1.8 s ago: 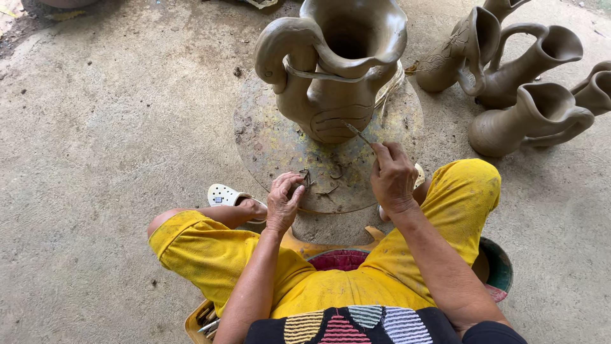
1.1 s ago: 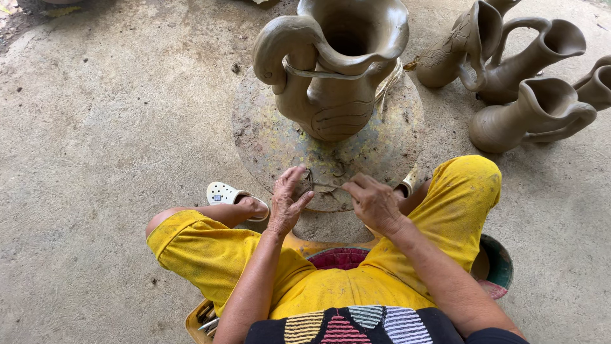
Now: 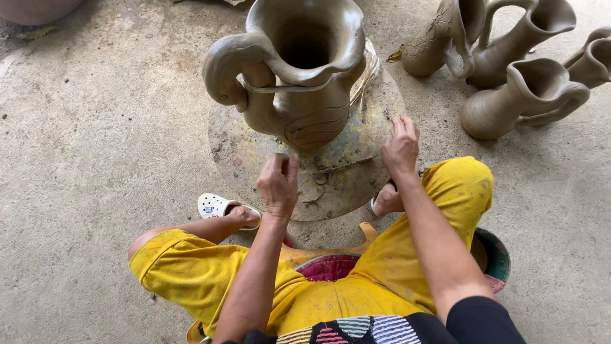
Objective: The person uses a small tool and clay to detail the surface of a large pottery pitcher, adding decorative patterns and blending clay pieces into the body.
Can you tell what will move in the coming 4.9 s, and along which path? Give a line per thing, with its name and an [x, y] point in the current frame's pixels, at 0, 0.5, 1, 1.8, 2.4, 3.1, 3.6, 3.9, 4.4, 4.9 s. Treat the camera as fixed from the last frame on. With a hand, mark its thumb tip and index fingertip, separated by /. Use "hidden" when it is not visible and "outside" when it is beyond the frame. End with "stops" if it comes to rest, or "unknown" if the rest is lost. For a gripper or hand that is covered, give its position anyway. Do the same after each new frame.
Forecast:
thin carving tool: [346, 165] [346, 165] [346, 165] [344, 175] [364, 151] [374, 140] stops
bunch of clay scraps: [320, 182] [320, 182] [320, 182] [320, 182] [320, 182] [320, 182] [321, 199] [306, 197] [330, 201] [326, 199]
left hand: [296, 155]/[288, 164] [307, 143]/[299, 130] [307, 146]/[306, 142] [335, 199]/[322, 175] [306, 214]/[266, 183] [324, 227]/[289, 187] [288, 200]/[282, 183] [304, 214]/[302, 205] [318, 219]/[321, 202] [292, 217]/[280, 194]
right hand: [393, 138]/[393, 123] [393, 119]/[392, 116] [340, 172]/[333, 163] [359, 170]/[355, 164] [385, 144]/[381, 139] [350, 182]/[337, 168] [316, 207]/[313, 173] [312, 198]/[308, 191] [338, 211]/[332, 184] [330, 202]/[318, 196]

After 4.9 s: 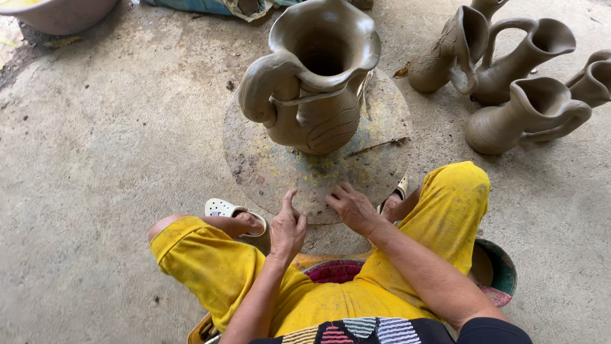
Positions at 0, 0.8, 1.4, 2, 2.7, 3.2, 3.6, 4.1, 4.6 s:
large swan-shaped clay pitcher: [315, 90] [315, 90] [315, 90] [322, 93] [333, 87] [336, 94] [340, 94] [341, 95] [337, 90]
left hand: [304, 214]/[293, 193] [300, 209]/[296, 198] [286, 211]/[257, 195] [250, 270]/[262, 236] [257, 301]/[256, 270] [288, 293]/[281, 267] [292, 285]/[284, 260] [308, 259]/[299, 239] [295, 169]/[270, 145]
right hand: [339, 203]/[328, 196] [342, 201]/[336, 192] [502, 177]/[505, 168] [364, 219]/[371, 199] [371, 193]/[377, 181] [374, 194]/[380, 181] [378, 194]/[383, 180] [379, 193]/[385, 180] [371, 193]/[384, 175]

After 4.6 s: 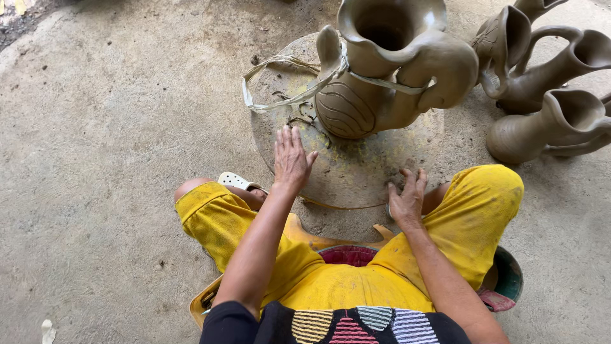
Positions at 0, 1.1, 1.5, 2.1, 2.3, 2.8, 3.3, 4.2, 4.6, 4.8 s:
bunch of clay scraps: [307, 118] [322, 147] [344, 164] [367, 189] [381, 194] [414, 206] hidden hidden hidden hidden
left hand: [315, 153]/[293, 126] [334, 155]/[312, 129] [330, 169]/[337, 152] [367, 190]/[363, 174] [342, 184]/[335, 161] [341, 209]/[343, 184] [333, 206]/[329, 169] [342, 211]/[339, 195] [339, 210]/[336, 206] [344, 218]/[336, 217]
right hand: [388, 186]/[403, 170] [366, 176]/[367, 162] [356, 172]/[354, 159] [371, 168]/[356, 173] [387, 172]/[374, 180] [419, 186]/[409, 182] [529, 223]/[529, 218] [454, 186]/[460, 173] [365, 215]/[373, 187] [376, 200]/[380, 180]

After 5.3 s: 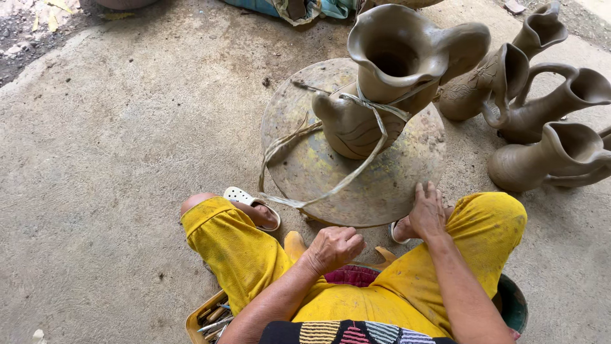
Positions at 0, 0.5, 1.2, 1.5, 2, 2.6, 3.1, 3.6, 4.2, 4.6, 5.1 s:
thin carving tool: [311, 88] [311, 88] [300, 135] [297, 147] [422, 235] [421, 270] [417, 279] [426, 280] [414, 276] [380, 222] [480, 220]
left hand: [364, 244]/[353, 244] [335, 211]/[333, 215] [286, 157]/[272, 140] [277, 165]/[278, 161] [350, 252]/[347, 243] [368, 242]/[371, 237] [355, 223]/[349, 230] [337, 219]/[346, 225] [350, 232]/[358, 220] [307, 207]/[315, 201] [337, 210]/[329, 221]
right hand: [419, 200]/[419, 179] [412, 200]/[415, 186] [430, 198]/[437, 186] [429, 197]/[441, 183] [367, 251]/[363, 231] [348, 268]/[346, 271] [369, 267]/[368, 265] [391, 263]/[394, 252] [394, 266]/[394, 248] [469, 256]/[492, 245] [461, 245]/[451, 238]

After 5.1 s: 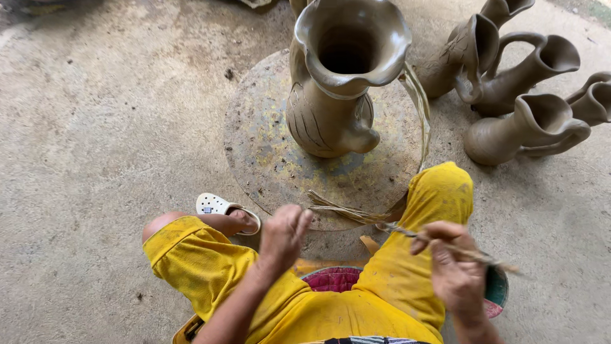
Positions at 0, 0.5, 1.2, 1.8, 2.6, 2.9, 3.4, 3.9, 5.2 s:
thin carving tool: [449, 247] [462, 169] [462, 192] [417, 194] [437, 142] [420, 123] [467, 103] [420, 90] [427, 81]
left hand: [310, 213]/[303, 225] [282, 202]/[266, 165] [286, 201]/[267, 185] [262, 175]/[258, 177] [285, 196]/[243, 160] [285, 197]/[245, 163] [284, 197]/[247, 166] [269, 192]/[251, 177] [266, 190]/[251, 170]
right hand: [435, 244]/[425, 237] [442, 163]/[438, 155] [454, 163]/[447, 151] [415, 180]/[418, 165] [435, 122]/[426, 106] [420, 105]/[409, 93] [453, 92]/[448, 92] [398, 94]/[400, 89] [409, 84]/[413, 83]

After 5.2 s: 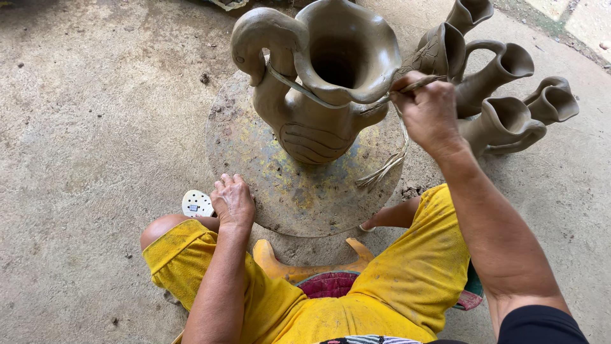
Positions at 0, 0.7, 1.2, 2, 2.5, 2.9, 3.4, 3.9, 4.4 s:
thin carving tool: [409, 89] [389, 94] [404, 80] [399, 95] [403, 39] [394, 32] [401, 42] [404, 143] [374, 186]
left hand: [250, 197]/[233, 177] [253, 198]/[234, 179] [253, 198]/[234, 177] [253, 199]/[236, 183] [250, 198]/[232, 176] [245, 197]/[230, 172] [240, 195]/[227, 169] [250, 197]/[234, 174] [301, 193]/[295, 191]
right hand: [392, 92]/[396, 91] [378, 94]/[380, 98] [390, 88]/[397, 90] [388, 93]/[385, 87] [388, 58]/[385, 61] [371, 69]/[372, 66] [387, 68]/[382, 67] [389, 140]/[390, 138] [350, 186]/[348, 184]

